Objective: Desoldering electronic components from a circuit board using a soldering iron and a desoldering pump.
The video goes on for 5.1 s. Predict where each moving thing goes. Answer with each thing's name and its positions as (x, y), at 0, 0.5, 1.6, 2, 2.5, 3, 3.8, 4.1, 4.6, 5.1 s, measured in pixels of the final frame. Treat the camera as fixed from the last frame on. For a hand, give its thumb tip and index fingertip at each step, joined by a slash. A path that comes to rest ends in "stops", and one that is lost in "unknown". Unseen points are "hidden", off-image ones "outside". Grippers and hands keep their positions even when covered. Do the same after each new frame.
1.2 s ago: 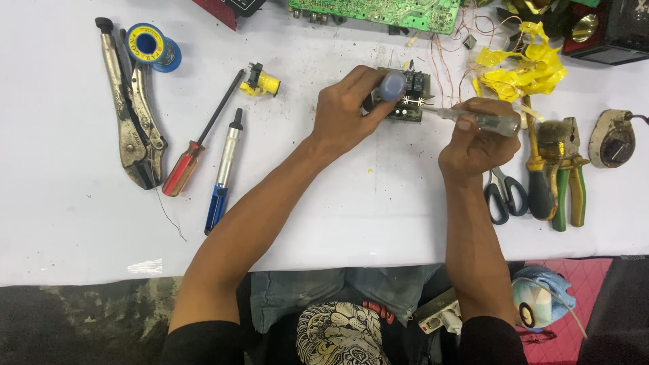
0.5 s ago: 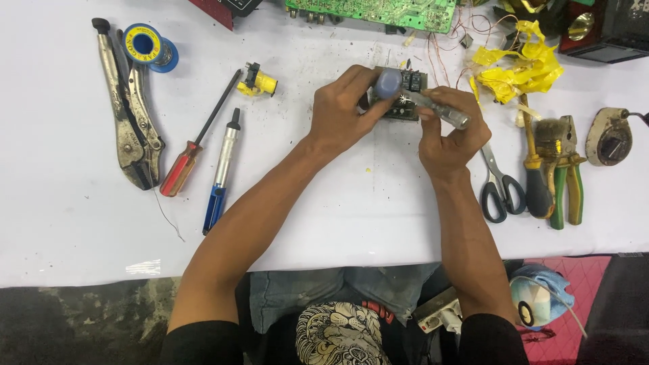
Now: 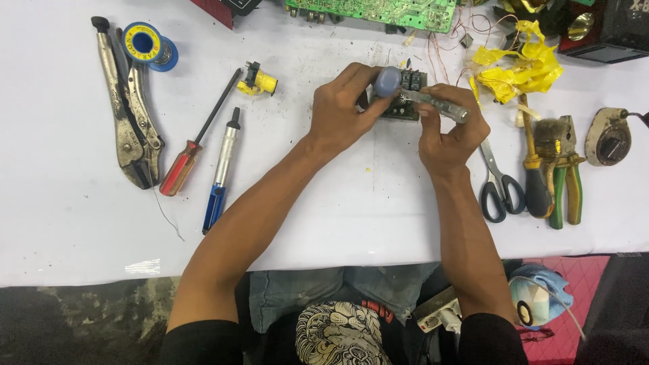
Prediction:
clear-handled tester screwdriver: (434, 103) (434, 107) (471, 107) (460, 101) (463, 101) (474, 101) (467, 101) (464, 102) (454, 94) (465, 99)
right hand: (429, 99)/(437, 93) (427, 104)/(438, 97) (464, 103)/(474, 97) (455, 98)/(456, 91) (458, 97)/(464, 95) (466, 96)/(474, 94) (457, 97)/(465, 92) (456, 97)/(465, 93) (448, 90)/(453, 87) (461, 95)/(467, 89)

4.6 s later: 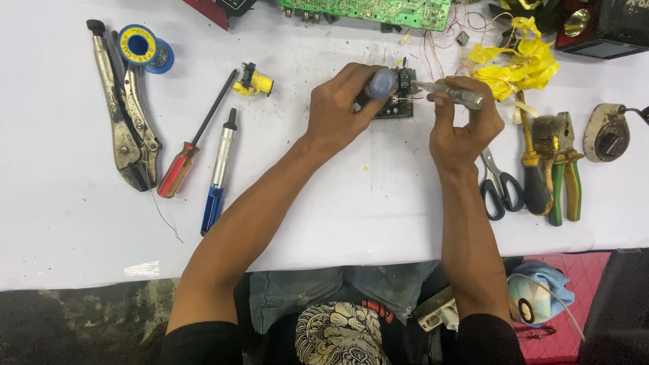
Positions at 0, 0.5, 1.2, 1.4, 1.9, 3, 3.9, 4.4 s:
clear-handled tester screwdriver: (449, 92) (460, 98) (441, 99) (452, 99) (430, 105) (430, 106) (442, 97) (460, 97)
left hand: (386, 90)/(384, 71) (388, 88)/(379, 74) (386, 86)/(379, 74) (387, 86)/(379, 73) (386, 82)/(376, 72) (390, 89)/(378, 84) (392, 91)/(383, 81) (392, 87)/(376, 83)
right hand: (443, 88)/(449, 86) (456, 93)/(462, 87) (434, 93)/(441, 92) (447, 96)/(450, 92) (422, 101)/(430, 94) (422, 105)/(429, 96) (438, 93)/(444, 90) (456, 96)/(458, 87)

